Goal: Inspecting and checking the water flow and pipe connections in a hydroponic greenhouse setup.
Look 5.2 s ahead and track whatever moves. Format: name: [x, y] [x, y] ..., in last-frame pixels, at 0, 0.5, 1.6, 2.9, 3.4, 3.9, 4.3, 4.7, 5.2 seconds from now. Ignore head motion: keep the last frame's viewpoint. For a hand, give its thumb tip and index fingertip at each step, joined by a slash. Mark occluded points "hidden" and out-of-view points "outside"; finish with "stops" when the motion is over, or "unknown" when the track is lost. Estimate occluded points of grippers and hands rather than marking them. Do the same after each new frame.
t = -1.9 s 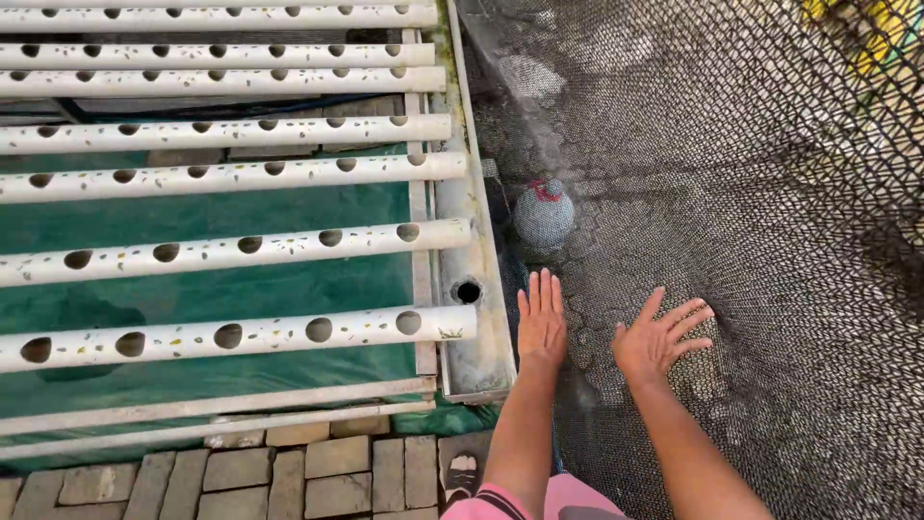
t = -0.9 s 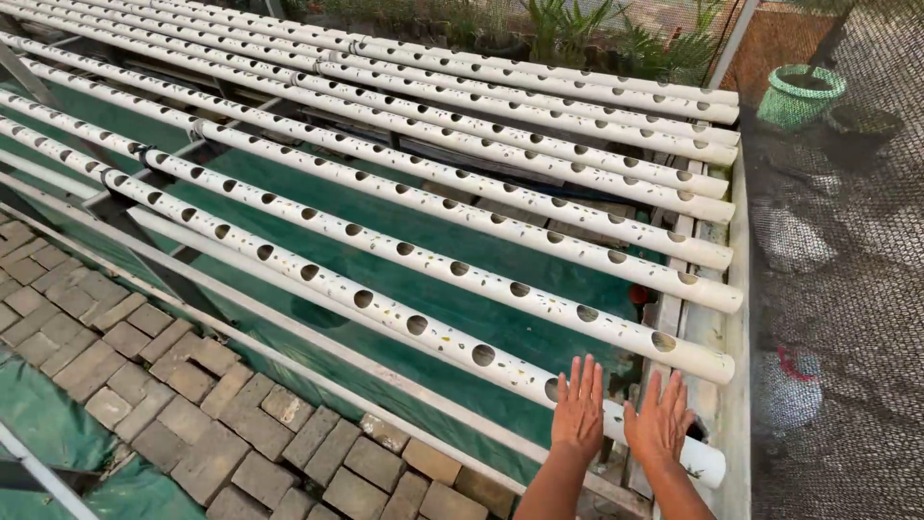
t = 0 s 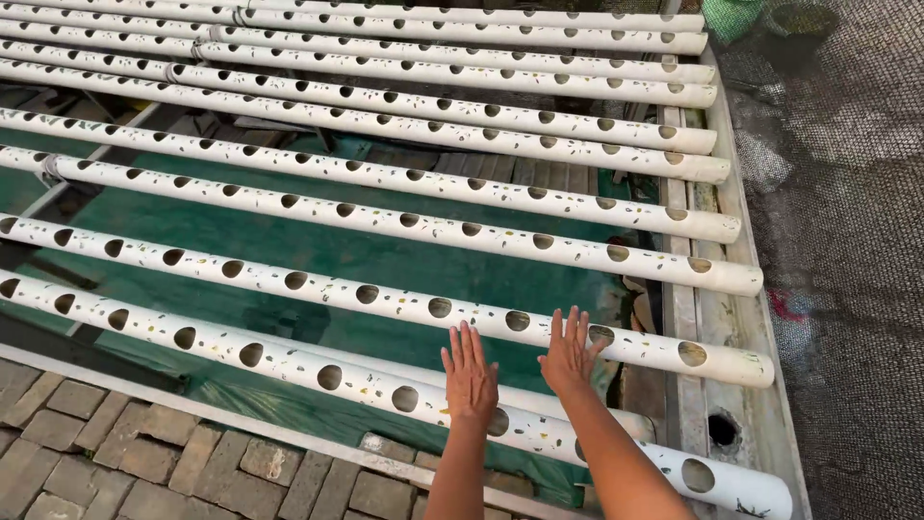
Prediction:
left hand: [493, 361]/[470, 326] [502, 354]/[482, 317] [230, 417]/[185, 399] outside outside outside outside outside outside
right hand: [541, 356]/[560, 310] [546, 354]/[563, 320] [119, 514]/[111, 482] outside outside outside outside outside outside

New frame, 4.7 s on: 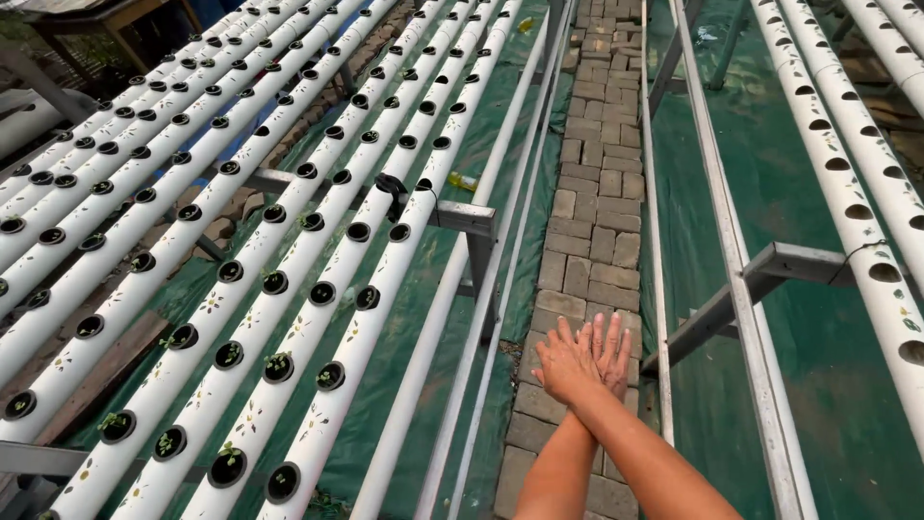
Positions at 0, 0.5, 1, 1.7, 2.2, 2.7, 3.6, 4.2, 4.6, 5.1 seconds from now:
left hand: [620, 360]/[625, 329] [583, 273]/[581, 243] [573, 231]/[569, 203] [647, 187]/[653, 166] [665, 144]/[671, 122] [663, 79]/[670, 65] outside outside outside outside
right hand: [534, 376]/[545, 354] [524, 297]/[525, 278] [517, 250]/[516, 234] [586, 185]/[595, 173] [616, 132]/[623, 122] [619, 74]/[626, 67] outside outside outside outside

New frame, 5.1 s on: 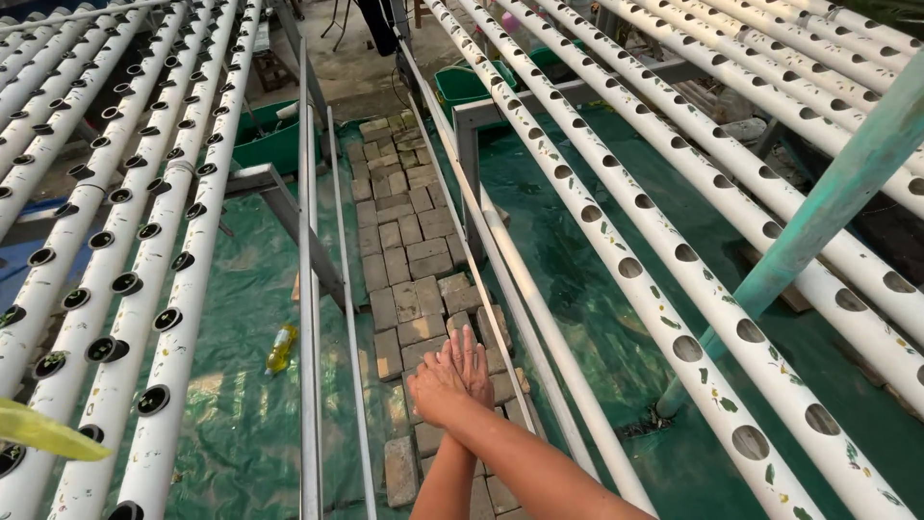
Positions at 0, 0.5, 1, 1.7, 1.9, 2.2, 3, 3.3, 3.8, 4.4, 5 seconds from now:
left hand: [477, 379]/[475, 345] [420, 269]/[425, 245] [390, 207]/[393, 191] [374, 129]/[375, 118] [366, 104]/[367, 90] [367, 93]/[371, 84] [366, 50]/[366, 40] [363, 42]/[364, 33] [363, 30]/[366, 19] [375, 23]/[377, 14] [373, 19]/[375, 10]
right hand: [418, 418]/[425, 388] [381, 293]/[387, 277] [344, 214]/[354, 204] [341, 135]/[347, 129] [335, 116]/[342, 109] [336, 101]/[344, 94] [339, 59]/[345, 56] [338, 50]/[344, 47] [337, 36]/[345, 34] [351, 23]/[357, 22] [350, 21]/[356, 21]

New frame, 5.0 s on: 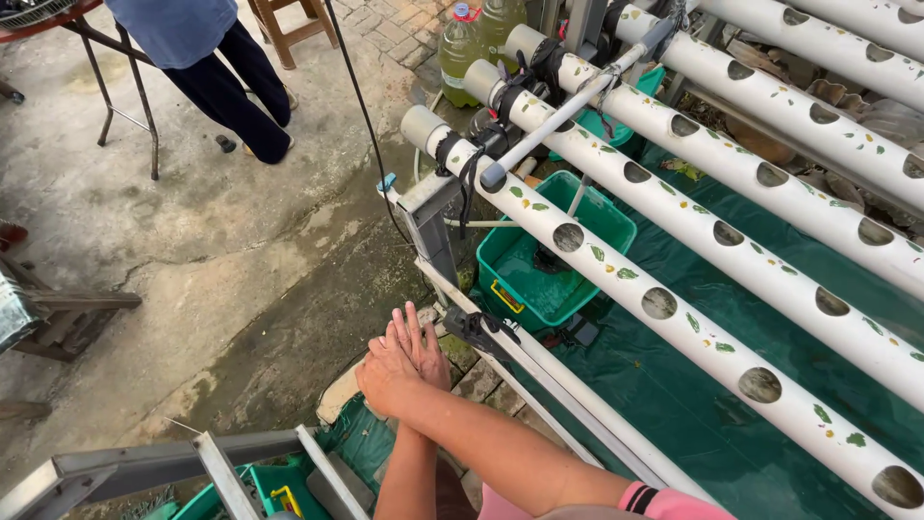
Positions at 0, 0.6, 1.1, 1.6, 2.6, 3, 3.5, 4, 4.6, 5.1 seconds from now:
left hand: [433, 357]/[422, 322] [336, 305]/[320, 271] [311, 245]/[299, 219] [346, 180]/[341, 151] [386, 96]/[379, 93] [382, 77]/[394, 53] [420, 96]/[440, 82] [406, 88]/[430, 77] [399, 97]/[422, 91] [403, 112]/[424, 106]
right hand: [368, 394]/[374, 370] [263, 323]/[274, 315] [243, 270]/[253, 251] [282, 192]/[296, 178] [339, 99]/[349, 81] [340, 47]/[353, 53] [405, 40]/[423, 42] [394, 29]/[413, 38] [385, 50]/[408, 48] [386, 52]/[403, 61]

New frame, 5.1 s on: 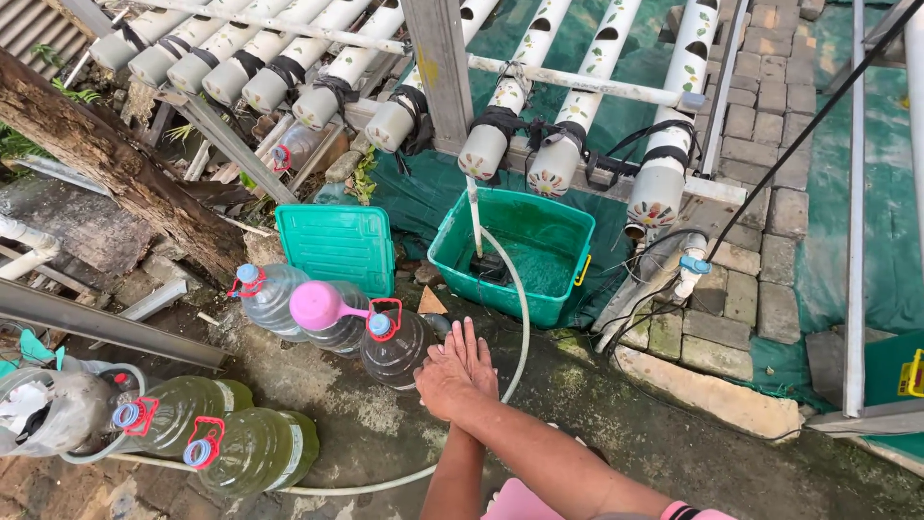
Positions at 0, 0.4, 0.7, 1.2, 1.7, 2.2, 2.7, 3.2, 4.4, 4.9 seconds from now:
left hand: [484, 370]/[476, 336] [472, 380]/[459, 344] [458, 381]/[447, 346] [500, 367]/[492, 335] [540, 345]/[512, 299] [536, 324]/[504, 285] [491, 294]/[471, 285] [496, 297]/[485, 278] [489, 331]/[482, 291] [560, 200]/[548, 175]
right hand: [428, 399]/[435, 370] [415, 404]/[423, 363] [405, 409]/[408, 376] [445, 379]/[453, 349] [495, 331]/[500, 302] [491, 336]/[489, 330] [474, 287]/[480, 259] [448, 293]/[457, 261] [468, 313]/[474, 275] [483, 223]/[481, 206]

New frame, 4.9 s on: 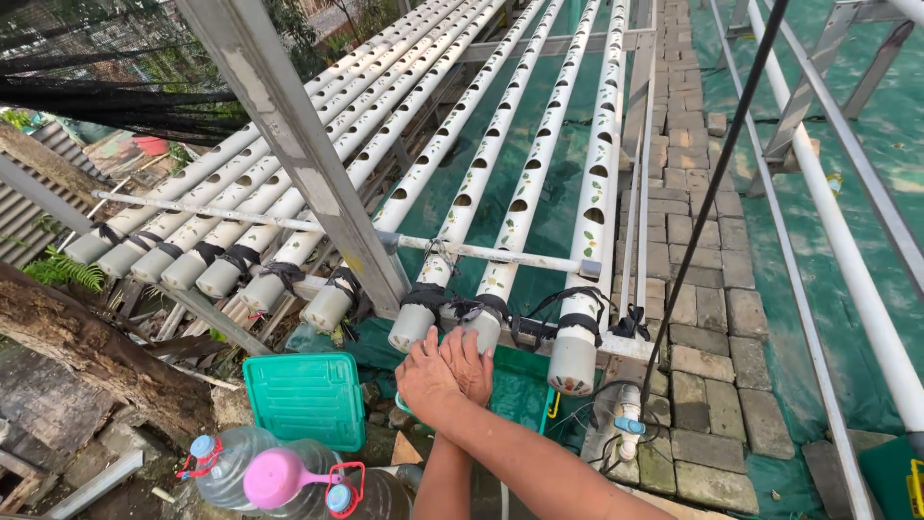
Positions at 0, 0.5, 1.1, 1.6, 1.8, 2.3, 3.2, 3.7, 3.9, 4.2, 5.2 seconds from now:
left hand: [488, 353]/[473, 331] [521, 348]/[508, 315] [509, 347]/[502, 319] [523, 342]/[520, 317] [532, 332]/[521, 307] [529, 412]/[531, 393] [426, 434]/[402, 410] [453, 443]/[427, 412] [447, 447]/[422, 417] [448, 445]/[418, 416] [492, 446]/[458, 406]
right hand: [414, 385]/[413, 366] [460, 339]/[469, 309] [452, 360]/[465, 341] [452, 363]/[465, 342] [446, 360]/[460, 333] [452, 362]/[461, 335] [390, 440]/[402, 418] [418, 449]/[420, 419] [415, 457]/[418, 425] [416, 449]/[419, 410] [453, 432]/[459, 403]

